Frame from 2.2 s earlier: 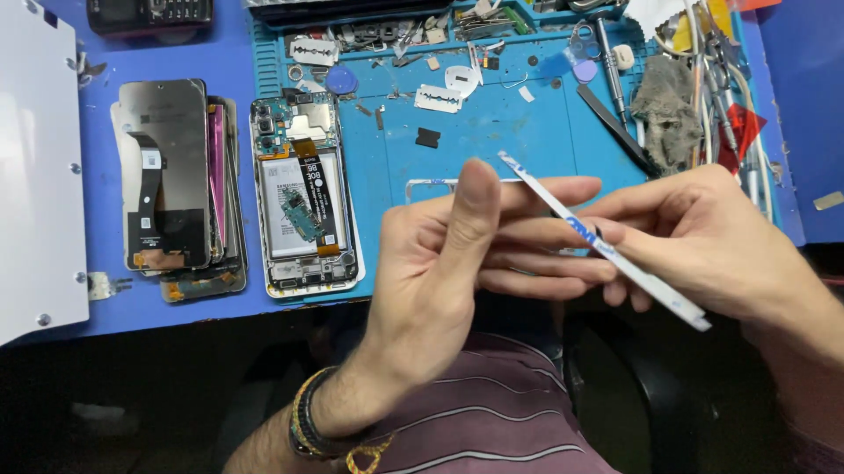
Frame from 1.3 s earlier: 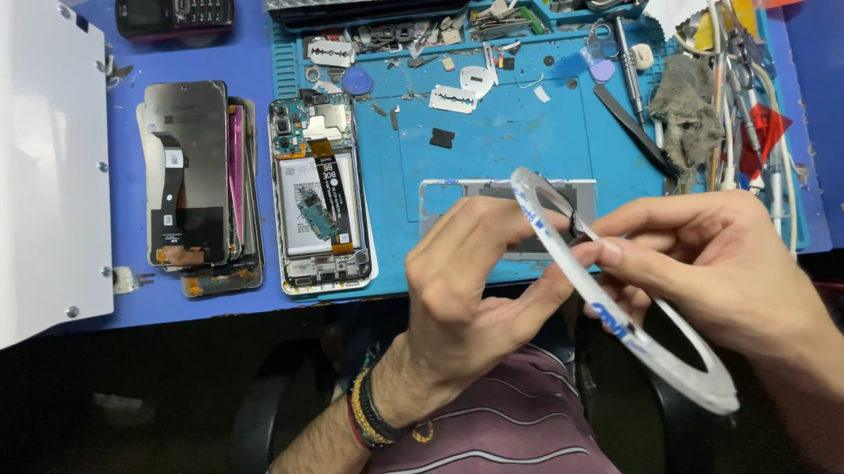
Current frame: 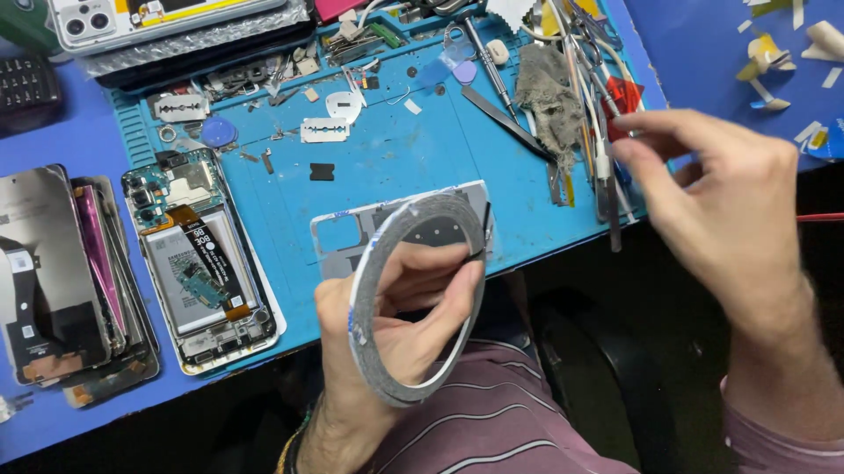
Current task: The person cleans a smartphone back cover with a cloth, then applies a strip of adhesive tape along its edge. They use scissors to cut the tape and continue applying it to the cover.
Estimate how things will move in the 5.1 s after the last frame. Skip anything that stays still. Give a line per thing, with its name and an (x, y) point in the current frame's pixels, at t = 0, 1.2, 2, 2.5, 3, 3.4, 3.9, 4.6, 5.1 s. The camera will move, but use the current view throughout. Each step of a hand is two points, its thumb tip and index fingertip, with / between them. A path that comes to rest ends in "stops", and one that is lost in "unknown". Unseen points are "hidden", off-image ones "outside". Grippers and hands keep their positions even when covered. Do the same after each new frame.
thin roll of adhesive tape: (417, 298) (429, 313) (439, 292) (443, 296) (448, 302) (452, 296) (446, 299) (462, 304) (466, 307)
small metal scissors: hidden hidden (529, 301) (519, 296) (522, 295) (523, 321) (550, 334) (530, 297) (533, 295)
left hand: (475, 280)/(462, 251) (469, 310)/(446, 237) (466, 298)/(435, 213) (470, 303)/(440, 224) (475, 309)/(445, 230) (470, 307)/(447, 233) (463, 304)/(435, 228) (480, 308)/(448, 238) (475, 316)/(450, 238)
right hand: (626, 149)/(628, 116) (627, 7)/(632, 62) (556, 313)/(560, 351) (543, 308)/(538, 339) (545, 314)/(550, 340) (547, 342)/(542, 368) (568, 374)/(565, 378) (540, 332)/(549, 346) (545, 336)/(569, 341)

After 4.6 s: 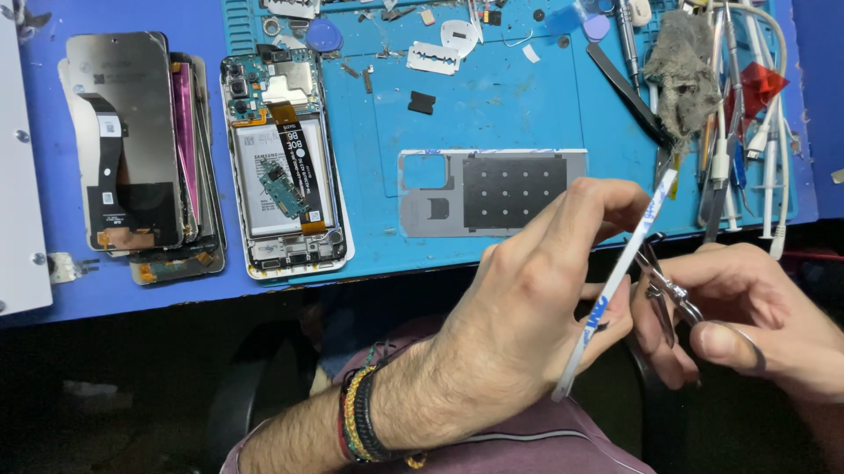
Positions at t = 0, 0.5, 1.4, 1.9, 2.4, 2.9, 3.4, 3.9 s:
thin roll of adhesive tape: (616, 284) (620, 288) (604, 280) (602, 254) (595, 219) (605, 214) (656, 228) (644, 287)
small metal scissors: (678, 298) (666, 297) (692, 229) (722, 216) outside (799, 88) (752, 77) hidden
left hand: (625, 294)/(636, 206) (616, 300)/(639, 207) (606, 284)/(621, 180) (589, 269)/(616, 156) (520, 224)/(527, 184) (504, 225)/(511, 203) (474, 277)/(449, 214) (513, 350)/(512, 298)
right hand: (690, 339)/(659, 355) (666, 343)/(685, 356) (618, 259)/(658, 222) (651, 230)/(693, 204) (826, 140)/outside (818, 51)/outside (674, 293)/(656, 212) (583, 367)/(577, 334)

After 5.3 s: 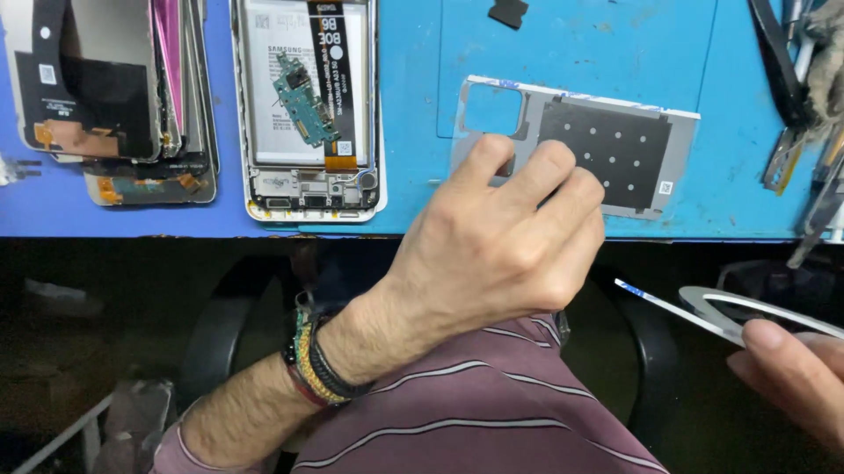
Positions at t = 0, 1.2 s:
thin roll of adhesive tape: (765, 319) (702, 327)
left hand: (573, 191)/(563, 215) (610, 348)/(607, 259)
right hand: (778, 339)/(771, 317) (744, 342)/(736, 351)

